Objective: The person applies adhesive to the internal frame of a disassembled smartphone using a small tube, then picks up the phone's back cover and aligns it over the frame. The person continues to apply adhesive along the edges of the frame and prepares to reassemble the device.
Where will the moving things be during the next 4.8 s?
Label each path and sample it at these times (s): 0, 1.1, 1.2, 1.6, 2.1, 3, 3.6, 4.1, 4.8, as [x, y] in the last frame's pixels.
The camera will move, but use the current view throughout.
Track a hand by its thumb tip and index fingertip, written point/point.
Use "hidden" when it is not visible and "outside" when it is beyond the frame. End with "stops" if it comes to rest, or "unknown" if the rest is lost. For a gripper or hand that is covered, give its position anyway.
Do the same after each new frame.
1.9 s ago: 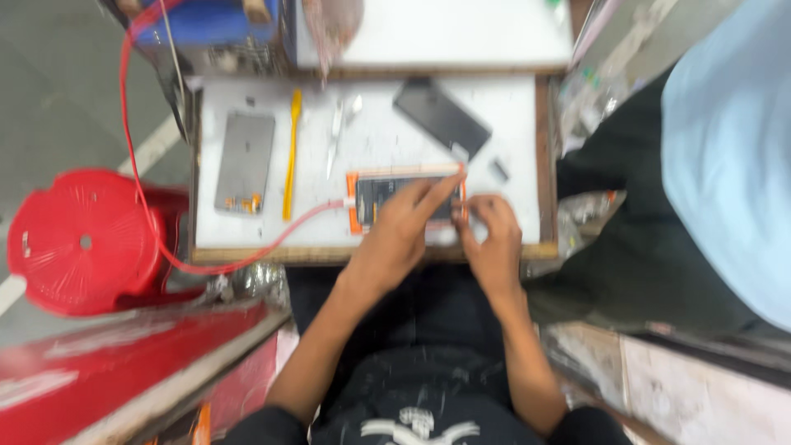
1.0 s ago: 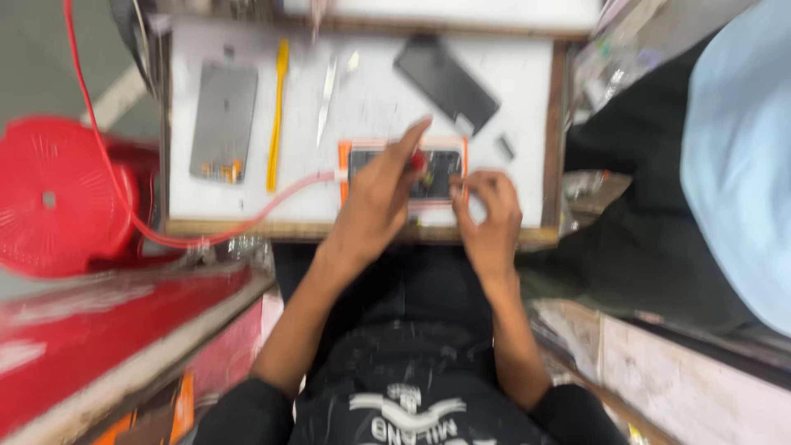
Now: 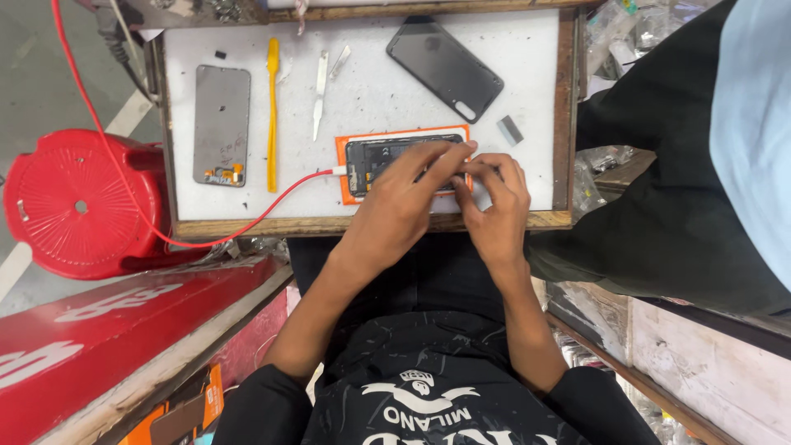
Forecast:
small red-handled screwdriver: hidden [419, 180] [414, 178] [376, 176] [345, 170] [337, 174] [338, 177] [335, 177] [298, 107]
left hand: [433, 186]/[463, 144] [433, 175]/[425, 125] [430, 175]/[415, 125] [396, 163]/[368, 122] [376, 156]/[336, 119] [374, 159]/[332, 123] [376, 160]/[335, 125] [376, 159]/[333, 125] [326, 102]/[316, 71]
right hand: [458, 182]/[465, 167] [439, 189]/[442, 167] [437, 189]/[441, 169] [427, 183]/[431, 176] [429, 186]/[433, 178] [429, 188]/[430, 176] [430, 181]/[435, 174] [434, 184]/[442, 176] [532, 158]/[525, 142]

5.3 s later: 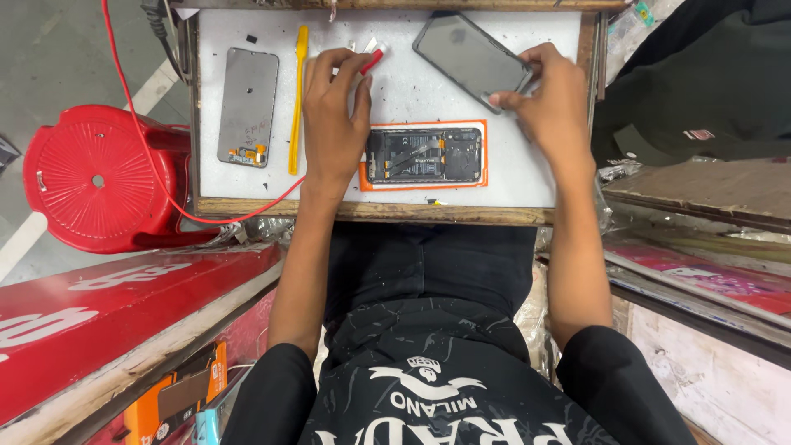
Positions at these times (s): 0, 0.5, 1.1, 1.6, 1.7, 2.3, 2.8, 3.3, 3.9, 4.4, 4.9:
small red-handled screwdriver: [366, 67] [349, 78] stops
black phone back cover: [473, 61] [456, 101] [452, 101] [453, 103] [453, 103] [456, 105] [455, 106] [453, 106] [459, 104] [459, 101] [485, 87]
small gray razor blade: [531, 126] [531, 126] [531, 126] [531, 126] [531, 126] [531, 126] [531, 126] [531, 126] [531, 126] [531, 126] [506, 112]
left hand: [367, 83]/[370, 58] [415, 98]/[409, 64] [414, 105]/[411, 108] [419, 118]/[419, 114] [420, 119]/[418, 117] [420, 120]/[420, 116] [418, 120]/[421, 115] [413, 120]/[417, 116] [418, 117]/[414, 110] [419, 113]/[418, 111] [416, 100]/[420, 98]
right hand: [494, 100]/[521, 65] [498, 71]/[503, 81] [448, 86]/[439, 63] [448, 85]/[434, 51] [442, 92]/[431, 53] [442, 99]/[433, 50] [441, 100]/[432, 54] [441, 101]/[431, 54] [443, 96]/[440, 49] [446, 93]/[443, 46] [484, 76]/[483, 45]

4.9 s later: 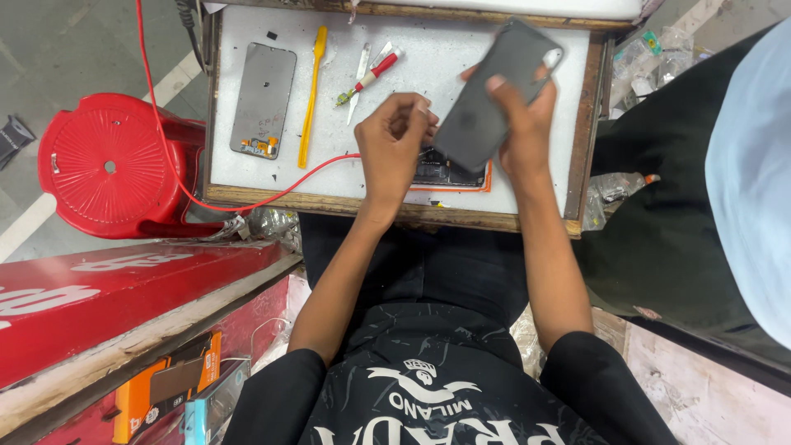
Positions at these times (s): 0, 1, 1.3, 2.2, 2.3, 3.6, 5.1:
black phone back cover: [498, 95] [541, 76] [508, 87] [515, 87] [514, 87] [502, 85] [509, 81]
small gray razor blade: [515, 121] [468, 89] [465, 102] [463, 96] [464, 97] [455, 97] hidden
left hand: [430, 104]/[434, 103] [464, 94]/[463, 93] [457, 105]/[458, 91] [460, 100]/[462, 92] [461, 100]/[463, 93] [450, 101]/[453, 96] [469, 93]/[464, 87]
right hand: [498, 84]/[498, 55] [542, 65]/[545, 50] [498, 75]/[509, 42] [504, 75]/[522, 50] [504, 76]/[523, 53] [473, 98]/[520, 42] [492, 82]/[532, 39]

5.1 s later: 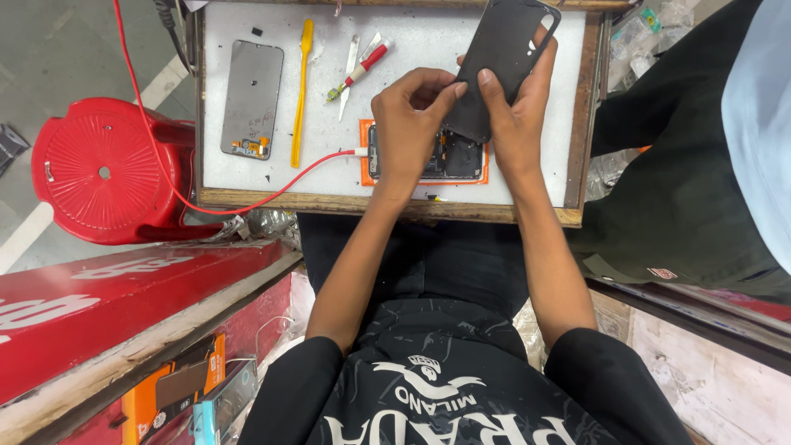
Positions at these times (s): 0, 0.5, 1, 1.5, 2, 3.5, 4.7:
left hand: [459, 83]/[453, 78] [454, 78]/[449, 76] [447, 74]/[450, 81] [468, 83]/[465, 74] [458, 85]/[454, 82] [428, 89]/[438, 95] [403, 116]/[414, 121]
right hand: [481, 71]/[522, 25] [485, 73]/[530, 35] [485, 77]/[530, 36] [489, 76]/[537, 37] [483, 78]/[528, 38] [485, 76]/[536, 34] [488, 75]/[541, 32]

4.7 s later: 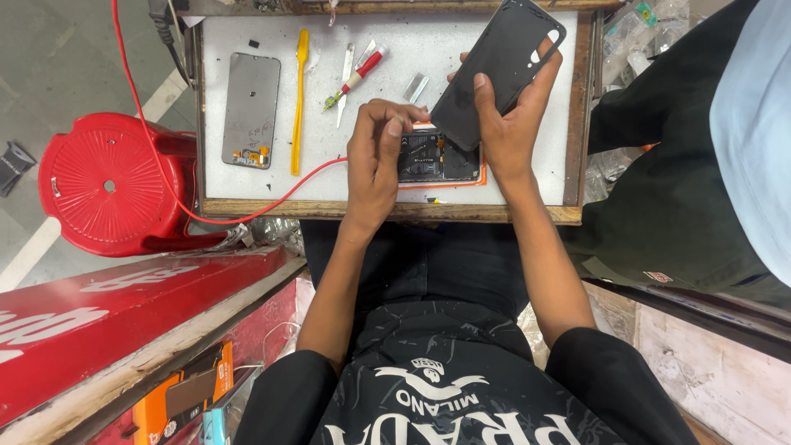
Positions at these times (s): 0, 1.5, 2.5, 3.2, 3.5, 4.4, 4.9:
left hand: [395, 121]/[406, 125] [353, 163]/[363, 162] [341, 164]/[350, 166] [423, 123]/[421, 115] [433, 106]/[436, 100] [409, 123]/[408, 114] [286, 124]/[288, 92]
right hand: [479, 77]/[530, 33] [490, 71]/[544, 35] [486, 74]/[540, 34] [482, 77]/[532, 38] [480, 77]/[531, 40] [490, 69]/[543, 34] [491, 70]/[546, 32]

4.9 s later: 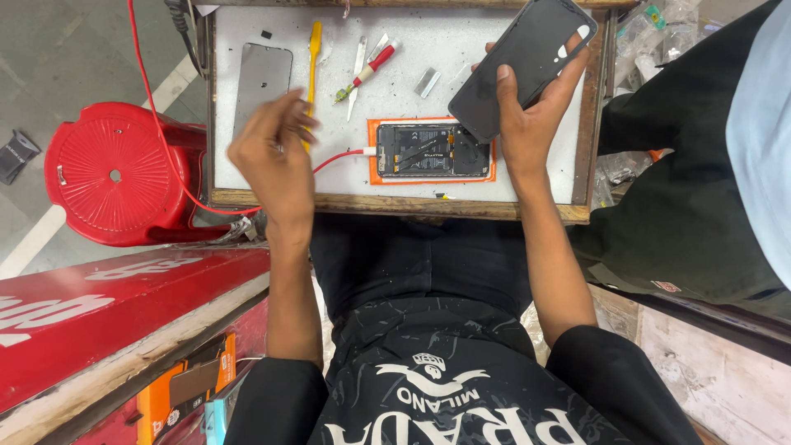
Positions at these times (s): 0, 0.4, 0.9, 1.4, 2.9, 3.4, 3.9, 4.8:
small gray razor blade: [428, 83] [428, 83] [437, 86] [445, 101] [451, 111] [442, 111] [439, 114] [447, 110]
left hand: [298, 117]/[301, 85] [425, 87]/[415, 70] [432, 88]/[436, 74] [438, 105]/[444, 85] [446, 113]/[455, 99] [443, 112]/[445, 98] [445, 112]/[447, 99] [445, 115]/[451, 99]

